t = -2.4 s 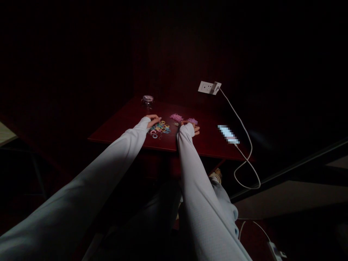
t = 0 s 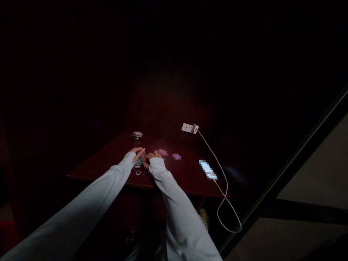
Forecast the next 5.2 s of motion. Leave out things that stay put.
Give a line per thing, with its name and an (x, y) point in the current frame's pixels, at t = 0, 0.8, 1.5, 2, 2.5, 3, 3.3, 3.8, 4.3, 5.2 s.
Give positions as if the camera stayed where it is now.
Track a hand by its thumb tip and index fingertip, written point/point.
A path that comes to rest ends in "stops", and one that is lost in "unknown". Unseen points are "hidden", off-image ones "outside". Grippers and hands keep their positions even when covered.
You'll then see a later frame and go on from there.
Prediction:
right hand: (143, 163)/(143, 162) (148, 160)/(147, 160) (149, 165)/(148, 165) (148, 172)/(145, 169) (142, 176)/(143, 171) (141, 173)/(144, 171) (142, 161)/(145, 165) (142, 157)/(141, 155) (139, 158)/(139, 156) (134, 167)/(136, 168)

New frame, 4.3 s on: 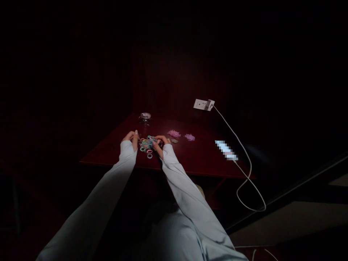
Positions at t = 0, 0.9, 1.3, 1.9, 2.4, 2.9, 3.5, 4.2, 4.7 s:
pile of multicolored hair ties: (147, 145) (150, 144) (150, 144) (150, 144) (152, 144) (154, 146) stops
left hand: (142, 131)/(140, 141) (146, 130)/(142, 142) (147, 132)/(143, 143) (147, 132)/(143, 143) (149, 137)/(147, 145) (154, 140)/(154, 146) (159, 142)/(155, 147) (156, 141)/(154, 145) unknown
right hand: (151, 142)/(150, 140) (147, 151)/(149, 151) (149, 148)/(150, 149) (144, 152)/(148, 154) (151, 139)/(156, 144) (154, 138)/(156, 136) (154, 137)/(157, 143) (153, 138)/(159, 144) (152, 139)/(158, 146)

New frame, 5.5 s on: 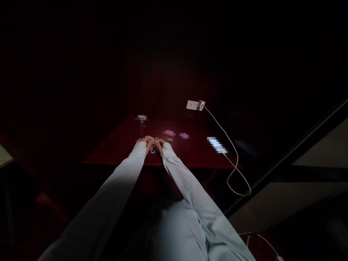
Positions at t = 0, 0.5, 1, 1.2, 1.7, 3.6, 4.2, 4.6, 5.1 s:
left hand: (153, 140)/(152, 144) (153, 139)/(153, 144) (154, 141)/(152, 145) (148, 135)/(147, 140) (135, 127)/(136, 136) (152, 138)/(152, 141) (150, 140)/(150, 142) stops
right hand: (151, 138)/(156, 146) (153, 139)/(157, 146) (153, 138)/(156, 145) (164, 138)/(161, 140) (166, 144)/(164, 142) (151, 140)/(155, 142) (151, 143)/(154, 142) (153, 142)/(155, 141) (154, 140)/(153, 142)

